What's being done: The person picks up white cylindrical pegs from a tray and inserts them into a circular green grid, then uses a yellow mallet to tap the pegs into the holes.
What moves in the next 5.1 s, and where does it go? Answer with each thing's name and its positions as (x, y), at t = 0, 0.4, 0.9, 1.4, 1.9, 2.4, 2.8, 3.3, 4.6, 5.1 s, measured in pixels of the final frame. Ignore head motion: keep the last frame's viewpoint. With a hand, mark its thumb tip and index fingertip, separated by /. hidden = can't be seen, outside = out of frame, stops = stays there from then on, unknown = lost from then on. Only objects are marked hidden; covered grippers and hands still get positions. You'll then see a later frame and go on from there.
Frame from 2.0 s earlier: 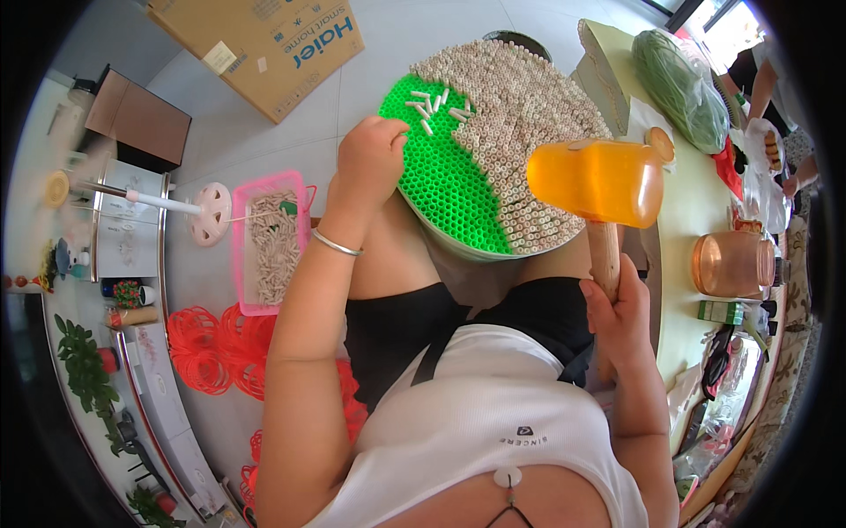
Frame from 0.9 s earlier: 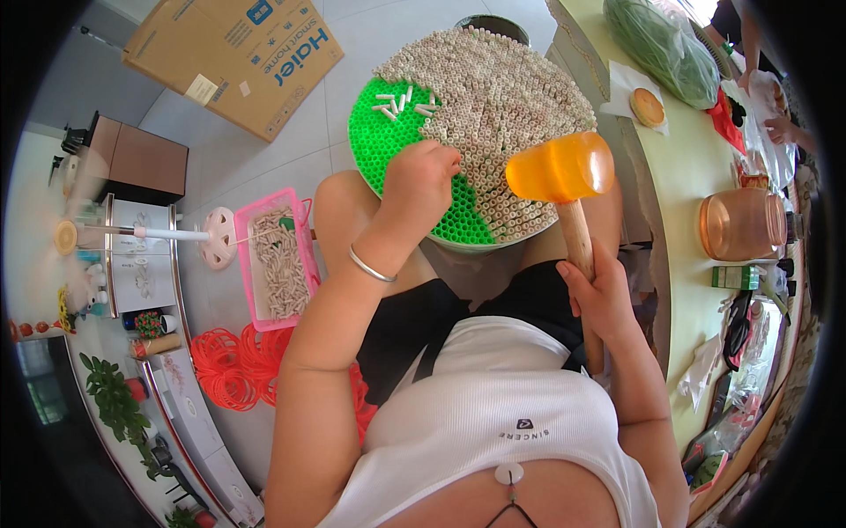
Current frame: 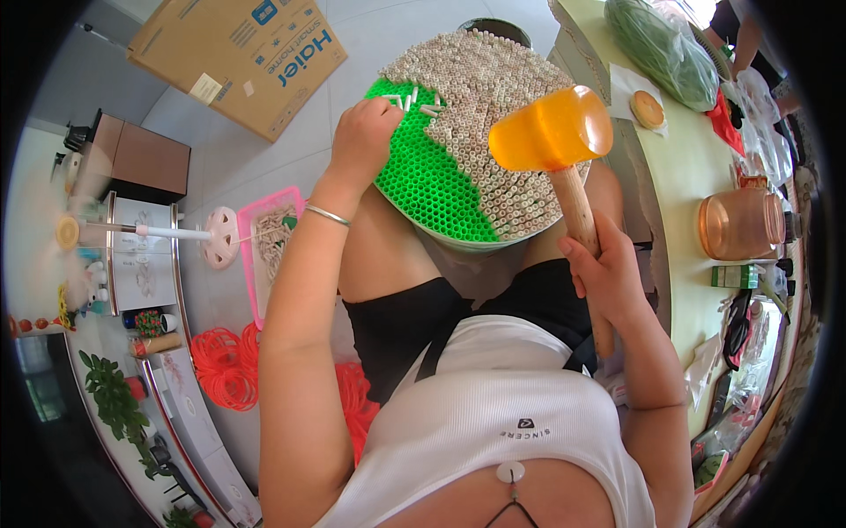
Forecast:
yellow mallet with wooden handle: (554, 140) (549, 149) (533, 153) (499, 141) (547, 159) (541, 161) (487, 163) (553, 149) (549, 151) (564, 162)
white cylindrical peg: (428, 144) (446, 161) hidden hidden hidden hidden hidden hidden hidden hidden
white cylindrical peg: (390, 96) (390, 96) (390, 96) (390, 96) (428, 111) hidden hidden hidden hidden hidden
white cylindrical peg: (399, 103) (399, 103) (399, 103) (399, 103) (399, 103) (399, 103) (399, 103) (399, 103) (399, 103) (427, 140)
left hand: (392, 122)/(396, 117) (443, 166)/(443, 155) (459, 171)/(461, 162) (382, 114)/(386, 105) (411, 125)/(414, 116) (465, 173)/(468, 166) (389, 114)/(385, 106) (394, 112)/(392, 104) (426, 153)/(422, 149) (408, 110)/(410, 102)
right hand: (557, 239)/(570, 239) (552, 244)/(563, 242) (541, 247)/(556, 245) (531, 234)/(556, 223) (550, 251)/(565, 251) (547, 252)/(563, 252) (527, 240)/(552, 227) (555, 243)/(566, 244) (544, 253)/(569, 241) (566, 256)/(579, 257)

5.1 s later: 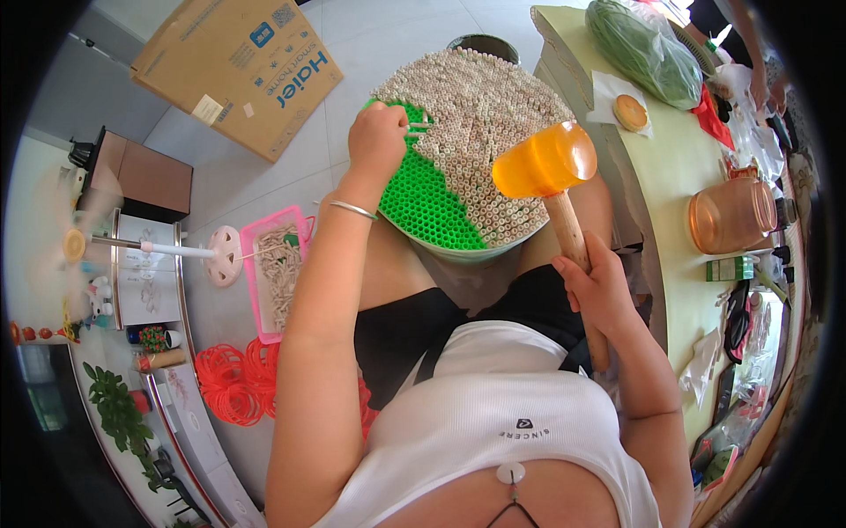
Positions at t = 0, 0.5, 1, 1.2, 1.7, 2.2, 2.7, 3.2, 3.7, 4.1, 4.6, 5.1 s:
yellow mallet with wooden handle: (547, 170) (533, 166) (519, 146) (488, 166) (543, 171) (545, 170) (535, 169) (499, 166) (539, 162) (531, 170) (515, 154) (548, 153)
white cylindrical peg: (422, 158) (447, 193) hidden hidden hidden hidden hidden hidden hidden hidden hidden hidden
white cylindrical peg: (414, 135) (414, 135) (414, 135) (414, 135) (421, 130) (433, 159) (447, 197) (449, 197) hidden hidden hidden hidden
left hand: (401, 129)/(403, 121) (452, 193)/(448, 186) (428, 185)/(422, 179) (396, 156)/(389, 154) (412, 133)/(412, 129) (414, 136)/(414, 129) (446, 198)/(441, 194) (441, 197)/(439, 193) (445, 193)/(442, 185) (450, 193)/(448, 189) (419, 189)/(415, 179) (409, 137)/(407, 130)
right hand: (553, 260)/(567, 260) (541, 259)/(552, 255) (529, 253)/(552, 243) (530, 245)/(550, 231) (548, 253)/(564, 256) (547, 252)/(562, 255) (544, 254)/(559, 255) (523, 250)/(546, 241) (544, 252)/(559, 253) (538, 258)/(552, 256) (521, 250)/(547, 241) (552, 242)/(567, 247)

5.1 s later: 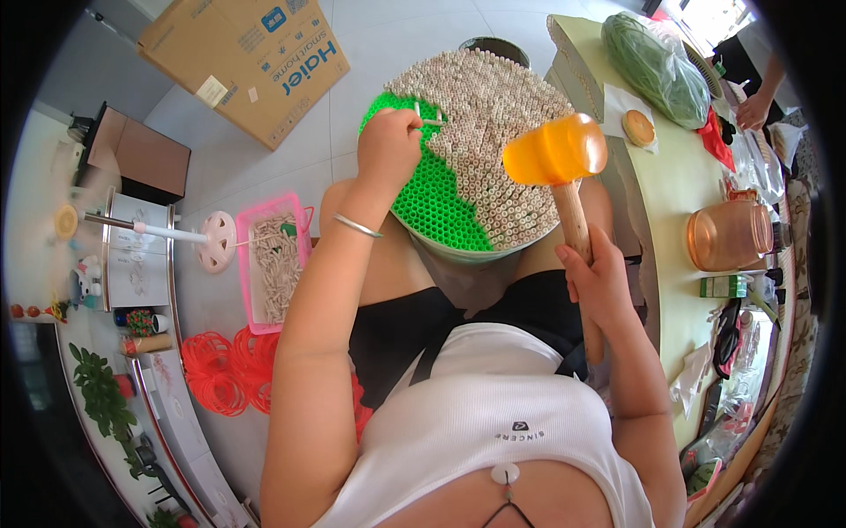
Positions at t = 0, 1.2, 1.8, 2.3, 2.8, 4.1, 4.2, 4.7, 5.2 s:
yellow mallet with wooden handle: (558, 160) (532, 172) (520, 140) (535, 170) (542, 169) (528, 146) (539, 151) (546, 166) (534, 166)
white cylindrical peg: (416, 108) (416, 108) (416, 108) (412, 102) (452, 176) hidden hidden hidden hidden
white cylindrical peg: (439, 114) (439, 114) (439, 114) (439, 114) (439, 114) hidden hidden (446, 171) hidden
left hand: (418, 133)/(415, 125) (449, 185)/(448, 178) (397, 123)/(392, 124) (411, 108)/(402, 107) (448, 175)/(446, 169) (423, 116)/(417, 118) (425, 112)/(421, 115) (445, 173)/(444, 167) (449, 177)/(452, 169)
right hand: (556, 248)/(570, 253) (537, 262)/(552, 259) (537, 238)/(559, 236) (542, 259)/(554, 258) (545, 256)/(556, 256) (537, 239)/(555, 241) (545, 243)/(559, 247) (551, 250)/(560, 250) (542, 250)/(552, 249)

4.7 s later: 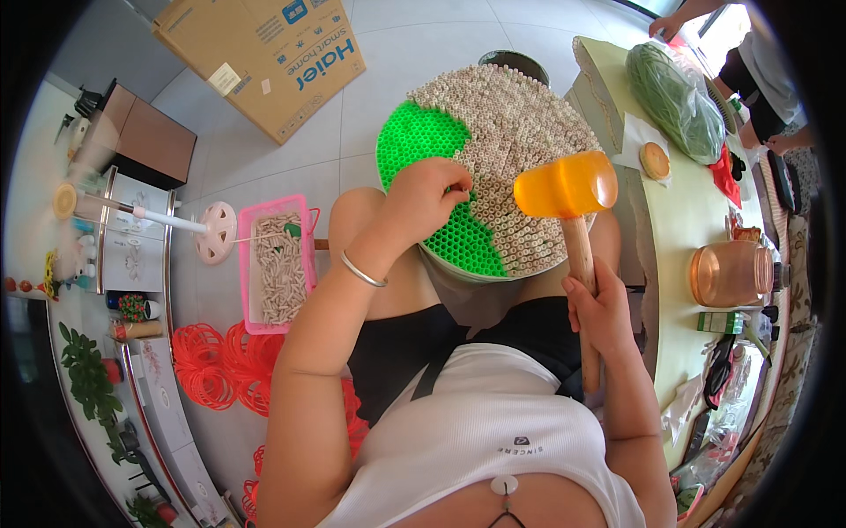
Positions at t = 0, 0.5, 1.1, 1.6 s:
yellow mallet with wooden handle: (567, 195) (556, 195) (555, 155) (580, 143)
left hand: (466, 192)/(466, 187) (468, 197)/(472, 188) (353, 192)/(352, 187) (285, 253)/(283, 251)
right hand: (564, 280)/(571, 280) (555, 280)/(564, 279) (568, 248)/(585, 246) (584, 214)/(585, 222)

